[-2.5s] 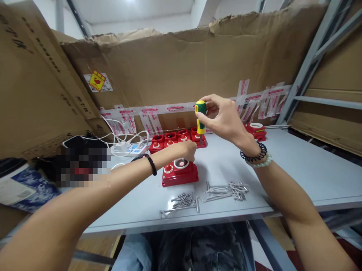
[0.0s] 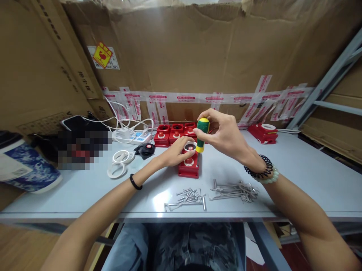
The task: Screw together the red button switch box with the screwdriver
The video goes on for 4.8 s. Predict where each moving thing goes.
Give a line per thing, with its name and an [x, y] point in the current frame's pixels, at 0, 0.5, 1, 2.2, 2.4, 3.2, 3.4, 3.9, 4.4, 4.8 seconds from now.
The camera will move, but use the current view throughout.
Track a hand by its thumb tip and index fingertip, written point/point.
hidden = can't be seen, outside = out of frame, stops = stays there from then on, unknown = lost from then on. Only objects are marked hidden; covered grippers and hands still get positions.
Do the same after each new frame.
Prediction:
green and yellow screwdriver: [201, 139] [201, 137] [200, 140] [202, 145] [202, 144] [201, 144] [201, 143] [203, 144] [200, 144] [203, 146]
right hand: [196, 129]/[199, 125] [197, 129]/[199, 124] [195, 130]/[199, 126] [194, 134]/[200, 133] [198, 141]/[199, 138] [199, 144]/[193, 137] [192, 133]/[197, 133] [191, 128]/[199, 123] [194, 136]/[190, 126] [196, 141]/[191, 132]

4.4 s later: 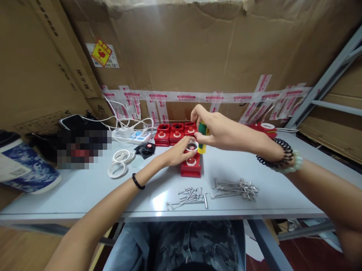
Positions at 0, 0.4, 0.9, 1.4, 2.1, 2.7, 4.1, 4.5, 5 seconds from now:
green and yellow screwdriver: [202, 142] [206, 145] [204, 140] [205, 140] [207, 135] [228, 132] [206, 134] [202, 143] [207, 141]
left hand: [197, 152]/[197, 143] [197, 151]/[197, 144] [197, 151]/[197, 144] [197, 151]/[197, 143] [197, 150]/[196, 143] [199, 164]/[200, 165] [184, 153]/[193, 144] [182, 156]/[183, 150] [187, 162]/[192, 143]
right hand: [196, 135]/[193, 124] [198, 140]/[194, 131] [198, 140]/[194, 127] [200, 137]/[201, 131] [204, 137]/[204, 127] [223, 131]/[228, 120] [200, 134]/[205, 125] [198, 140]/[202, 132] [203, 137]/[206, 130]

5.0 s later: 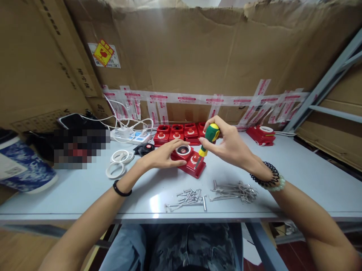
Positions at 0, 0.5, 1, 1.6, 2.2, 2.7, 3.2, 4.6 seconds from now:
right hand: [203, 140]/[206, 133] [195, 140]/[204, 133] [197, 143]/[199, 137] [199, 140]/[206, 136] [197, 144]/[194, 137] [197, 139]/[198, 135] [202, 143]/[198, 134] [202, 140]/[198, 127]

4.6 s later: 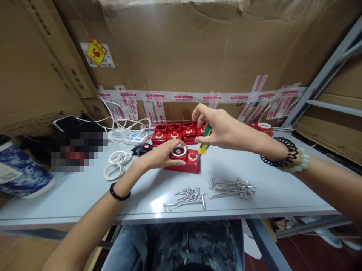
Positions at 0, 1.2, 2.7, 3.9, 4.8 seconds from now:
green and yellow screwdriver: [204, 143] [236, 134] [230, 136] [222, 155] [236, 154]
red switch box cover with white ring: [183, 156] [185, 154] [185, 154] [187, 139] [203, 133]
left hand: [186, 163]/[186, 149] [198, 162]/[195, 160] [200, 181]/[194, 179] [174, 143]/[174, 129] [151, 144]/[148, 141]
right hand: [198, 138]/[194, 125] [229, 120]/[231, 109] [220, 122]/[225, 112] [196, 154]/[195, 139] [209, 145]/[211, 130]

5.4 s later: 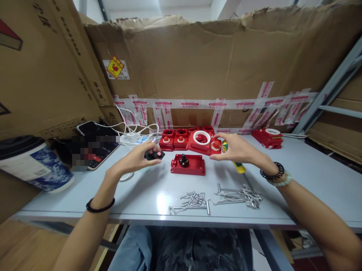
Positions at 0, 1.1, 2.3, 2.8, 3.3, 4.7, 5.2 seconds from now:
green and yellow screwdriver: [238, 165] [251, 180] [224, 152] [232, 162] [221, 154] [218, 159] [225, 152]
red switch box cover with white ring: [205, 143] [215, 158] [203, 146] [205, 146] [201, 155] [195, 173] [202, 155]
left hand: [162, 161]/[161, 152] [201, 164]/[209, 144] [190, 140]/[199, 135] [198, 149]/[200, 139] [194, 140]/[196, 164] [192, 157]/[182, 187] [114, 166]/[108, 162]
right hand: [211, 156]/[213, 140] [213, 139]/[216, 163] [205, 165]/[209, 137] [205, 164]/[211, 140] [209, 167]/[198, 139] [207, 166]/[190, 162] [208, 160]/[201, 135]

